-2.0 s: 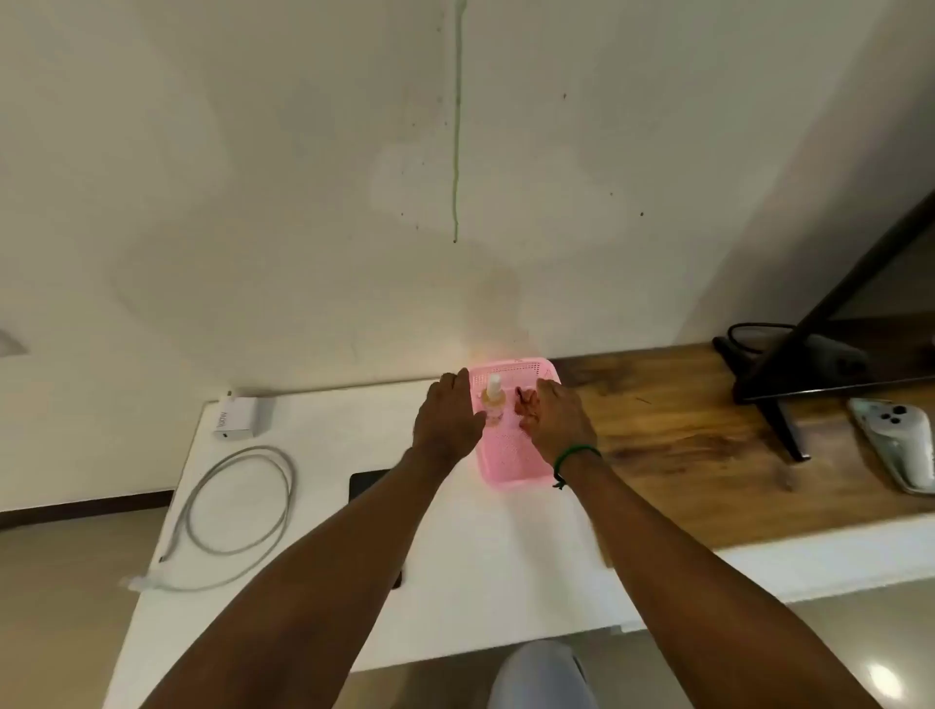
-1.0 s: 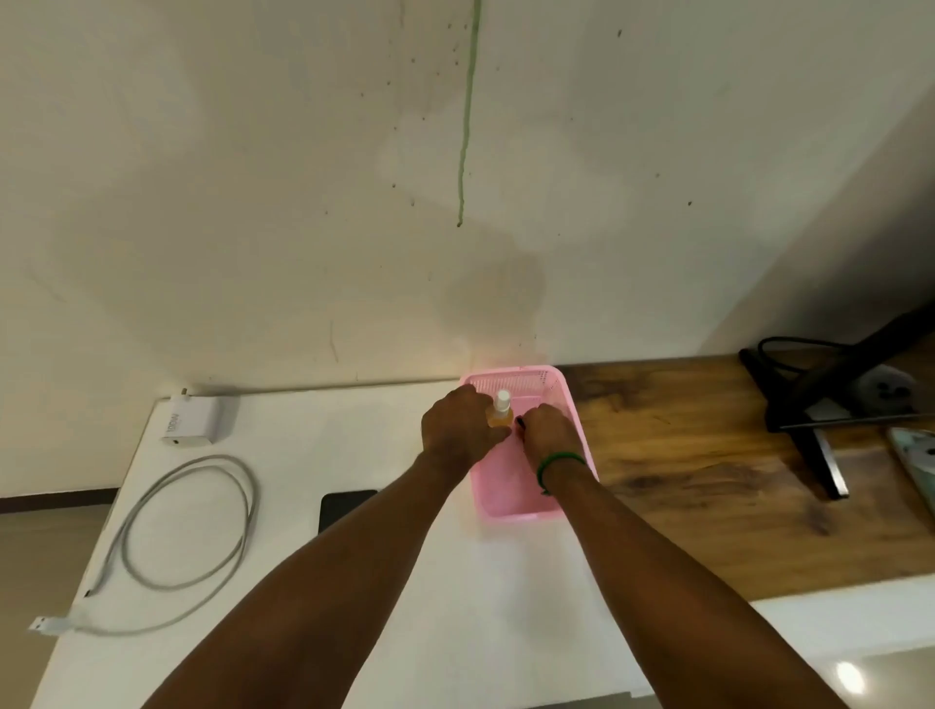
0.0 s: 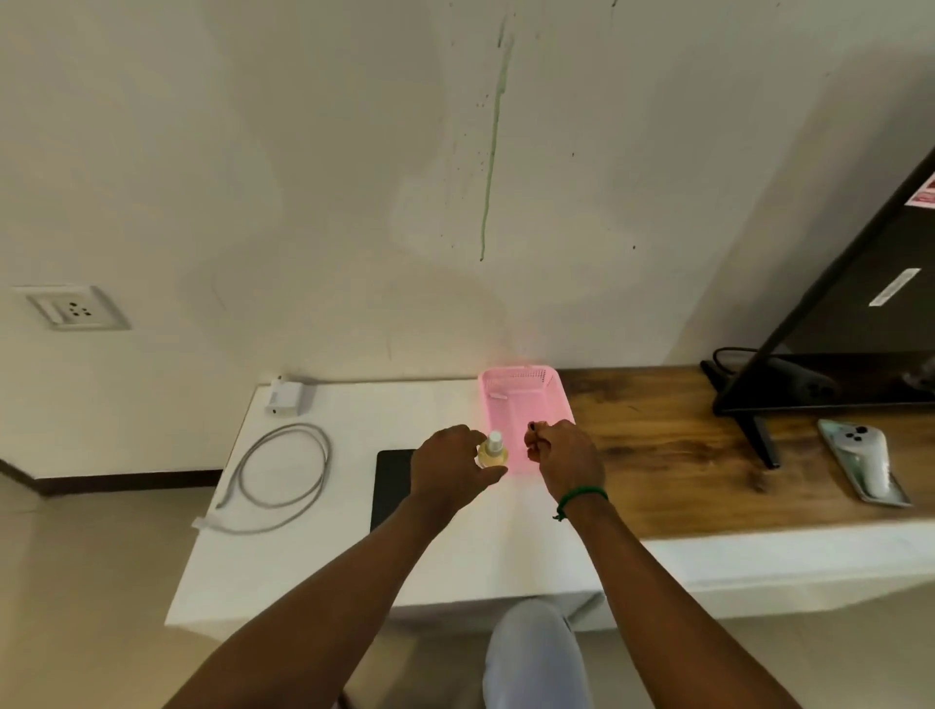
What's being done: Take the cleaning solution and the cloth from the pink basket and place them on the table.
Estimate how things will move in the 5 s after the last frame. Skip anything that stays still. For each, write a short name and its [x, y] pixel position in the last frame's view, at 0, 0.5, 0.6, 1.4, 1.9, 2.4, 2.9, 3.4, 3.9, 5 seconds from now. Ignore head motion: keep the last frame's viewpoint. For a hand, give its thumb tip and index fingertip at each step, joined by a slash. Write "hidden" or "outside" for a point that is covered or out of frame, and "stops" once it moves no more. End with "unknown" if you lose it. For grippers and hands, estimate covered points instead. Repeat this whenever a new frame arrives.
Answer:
small spray bottle of yellow liquid: [492, 452] [482, 507] stops
orange cloth: [533, 439] [526, 507] [526, 510] [527, 516] [526, 516] [526, 514] hidden hidden hidden [532, 524]
clear bottle cap: [495, 439] [483, 498] [483, 501] [482, 502] [483, 502] [483, 503] [483, 500] [483, 496] [483, 497] [600, 475]
left hand: [505, 462]/[486, 444] [493, 516]/[474, 491] [493, 516]/[473, 493] [491, 519]/[471, 498] [488, 522]/[473, 497] [494, 526]/[475, 496] [495, 509]/[478, 494] [486, 505]/[482, 495] [482, 503]/[479, 497] [492, 507]/[477, 492]
right hand: [541, 432]/[531, 439] [527, 501]/[526, 514] [527, 506]/[527, 521] [525, 510]/[528, 510] [529, 511]/[527, 505] [529, 508]/[529, 505] [475, 486]/[490, 479] [472, 497]/[482, 499] [475, 495]/[482, 504] [602, 471]/[598, 479]

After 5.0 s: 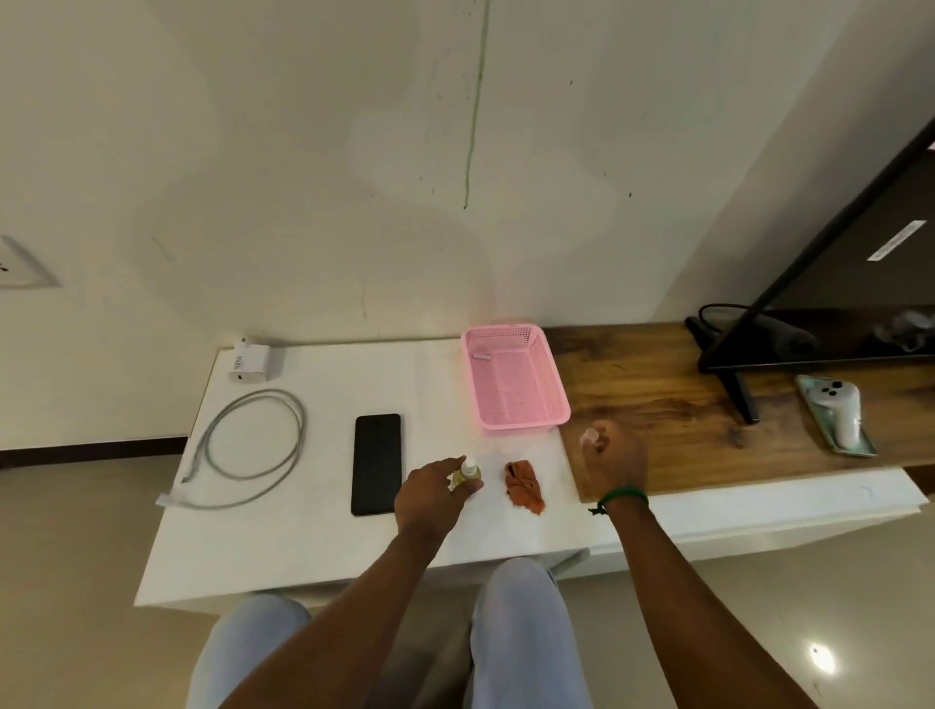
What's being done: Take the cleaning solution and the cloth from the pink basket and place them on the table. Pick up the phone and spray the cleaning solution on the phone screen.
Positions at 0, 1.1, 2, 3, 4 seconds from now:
black smartphone: [377, 463] [377, 463] [377, 463] [376, 463] [362, 446]
clear bottle cap: [590, 437] [558, 481] hidden hidden hidden
left hand: [479, 473]/[463, 457] [480, 475]/[462, 457] [484, 479]/[461, 456] [334, 439]/[347, 457] [309, 411]/[352, 430]
right hand: [592, 433]/[587, 441] [556, 482]/[559, 476] [503, 452]/[513, 423] [367, 466]/[398, 462] [392, 435]/[373, 444]

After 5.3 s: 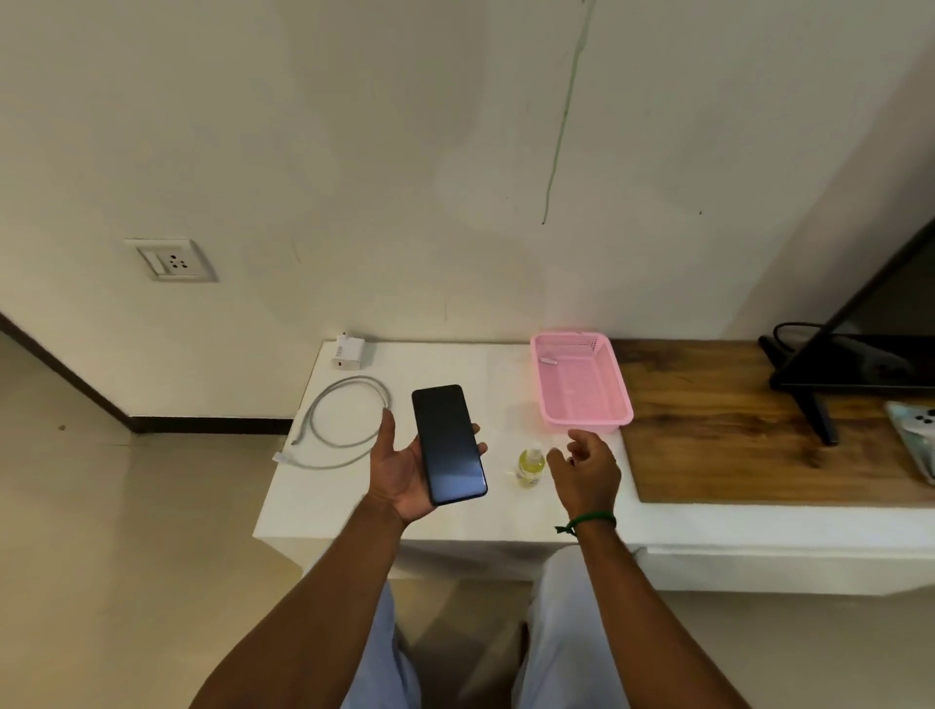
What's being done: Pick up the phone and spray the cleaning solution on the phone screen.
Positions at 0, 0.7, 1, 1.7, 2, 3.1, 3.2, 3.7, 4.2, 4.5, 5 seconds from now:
small spray bottle of yellow liquid: [530, 465] [532, 463] [534, 453] [574, 373] [582, 398] [574, 450] [574, 449] [557, 416] [521, 425] [496, 414] [486, 418]
black smartphone: [449, 444] [455, 455] [456, 452] [458, 435] [457, 437] [462, 427] [461, 426] [462, 422] stops
left hand: [397, 409]/[462, 418] [411, 420]/[468, 431] [412, 417]/[468, 428] [403, 397]/[471, 409] [399, 398]/[471, 409] [403, 387]/[484, 398] [404, 385]/[483, 397] [404, 381]/[484, 391] [404, 379]/[483, 389] [411, 374]/[480, 380] [405, 377]/[475, 382]
right hand: [549, 452]/[566, 436] [514, 472]/[538, 446] [515, 460]/[538, 440] [562, 366]/[633, 302] [567, 379]/[621, 315] [569, 425]/[553, 347] [569, 424]/[552, 349] [532, 384]/[555, 317] [474, 427]/[503, 365] [469, 426]/[477, 359] [460, 427]/[468, 367]

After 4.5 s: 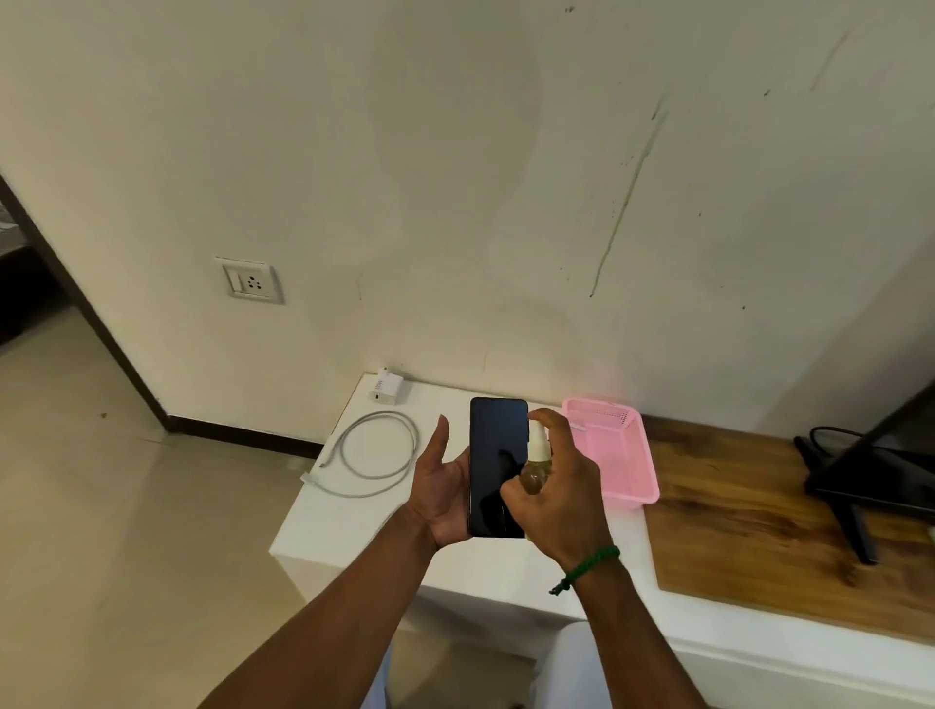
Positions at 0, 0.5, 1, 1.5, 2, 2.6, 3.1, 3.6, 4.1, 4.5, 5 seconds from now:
small spray bottle of yellow liquid: [536, 468] [523, 470] [533, 463] [548, 449] [548, 453] [550, 452] [566, 457] [548, 497] [553, 496] [537, 492] [510, 515]
left hand: [459, 417]/[519, 433] [451, 419]/[513, 435] [452, 417]/[516, 433] [446, 418]/[514, 432] [450, 416]/[513, 433] [454, 414]/[518, 434] [446, 406]/[514, 426] stops
right hand: [508, 475]/[525, 413] [497, 476]/[513, 418] [509, 465]/[525, 409] [525, 451]/[541, 399] [528, 458]/[541, 409] [529, 455]/[543, 412] [539, 458]/[559, 408] [521, 501]/[538, 452] [524, 500]/[542, 449] [511, 493]/[528, 440] [488, 514]/[504, 461]

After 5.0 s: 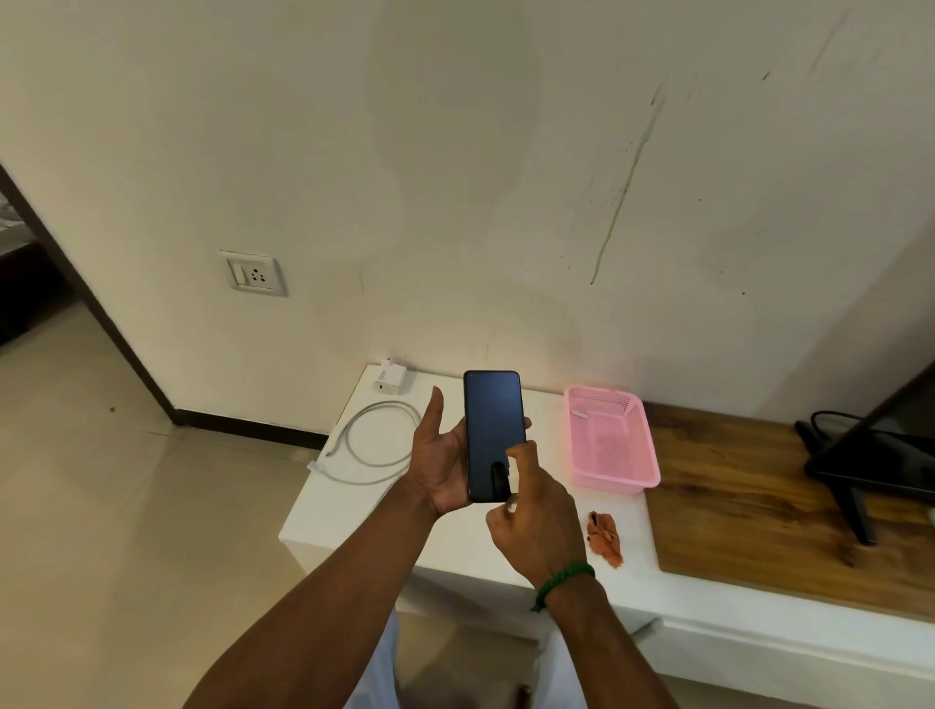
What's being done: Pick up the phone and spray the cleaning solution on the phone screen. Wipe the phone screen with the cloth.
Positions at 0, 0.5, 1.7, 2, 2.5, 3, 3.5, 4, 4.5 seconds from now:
small spray bottle of yellow liquid: [513, 497] [529, 493] [570, 445] [591, 414] [560, 468] [553, 491] stops
black smartphone: [494, 436] [494, 435] [497, 440] [490, 442] [481, 447] [475, 456] [477, 456] [479, 454] [486, 457]
left hand: [443, 390]/[514, 409] [441, 388]/[510, 406] [449, 391]/[513, 414] [443, 395]/[505, 415] [439, 403]/[496, 422] [435, 413]/[490, 432] [439, 413]/[491, 435] [437, 410]/[492, 431] [447, 411]/[501, 433]
right hand: [491, 496]/[506, 445] [506, 490]/[521, 446] [548, 447]/[567, 399] [572, 421]/[598, 373] [534, 473]/[562, 453] [528, 496]/[551, 484] [530, 497]/[553, 485] [556, 507]/[598, 480] [592, 515]/[596, 533]

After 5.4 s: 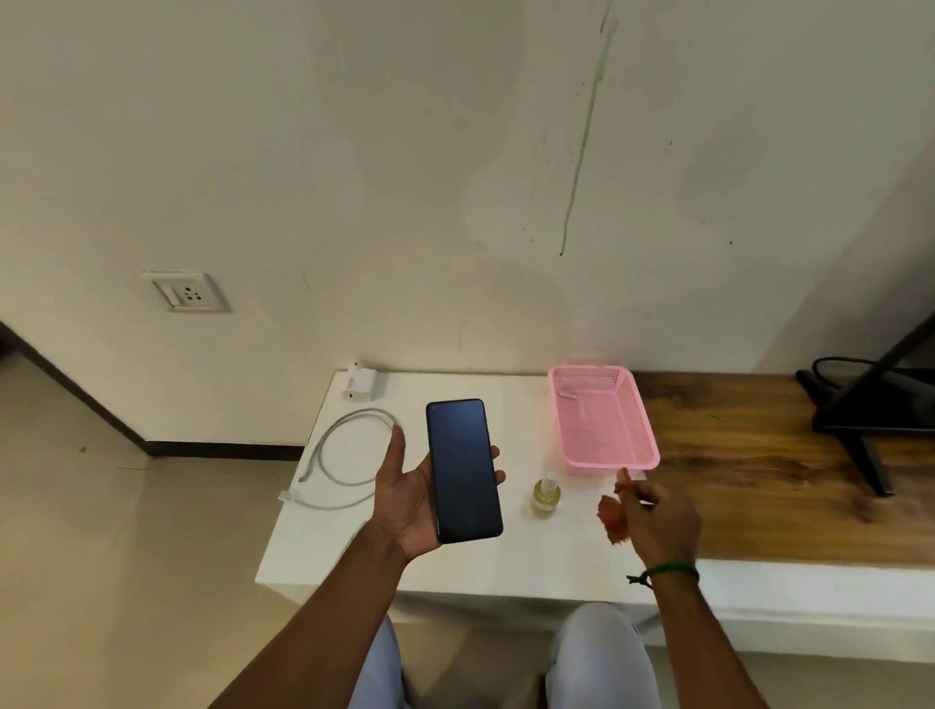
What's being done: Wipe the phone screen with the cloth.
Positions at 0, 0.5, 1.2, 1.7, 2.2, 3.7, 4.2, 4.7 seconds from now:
orange cloth: [615, 516] [604, 520] [489, 453] [417, 429] [406, 438] hidden hidden hidden
black smartphone: [463, 471] [463, 481] [466, 519] [457, 518] [453, 513] [455, 520] [459, 501] [457, 499]
left hand: [411, 424]/[479, 436] [395, 433]/[485, 438] [395, 467]/[485, 467] [401, 464]/[473, 460] [414, 466]/[478, 478] [424, 463]/[483, 469] [418, 461]/[485, 471] [422, 456]/[487, 473]
right hand: [623, 475]/[619, 493] [609, 490]/[601, 487] [474, 437]/[475, 429] [429, 422]/[423, 425] [421, 427]/[420, 445] [423, 428]/[423, 431] [470, 407]/[473, 424] [456, 407]/[458, 426]

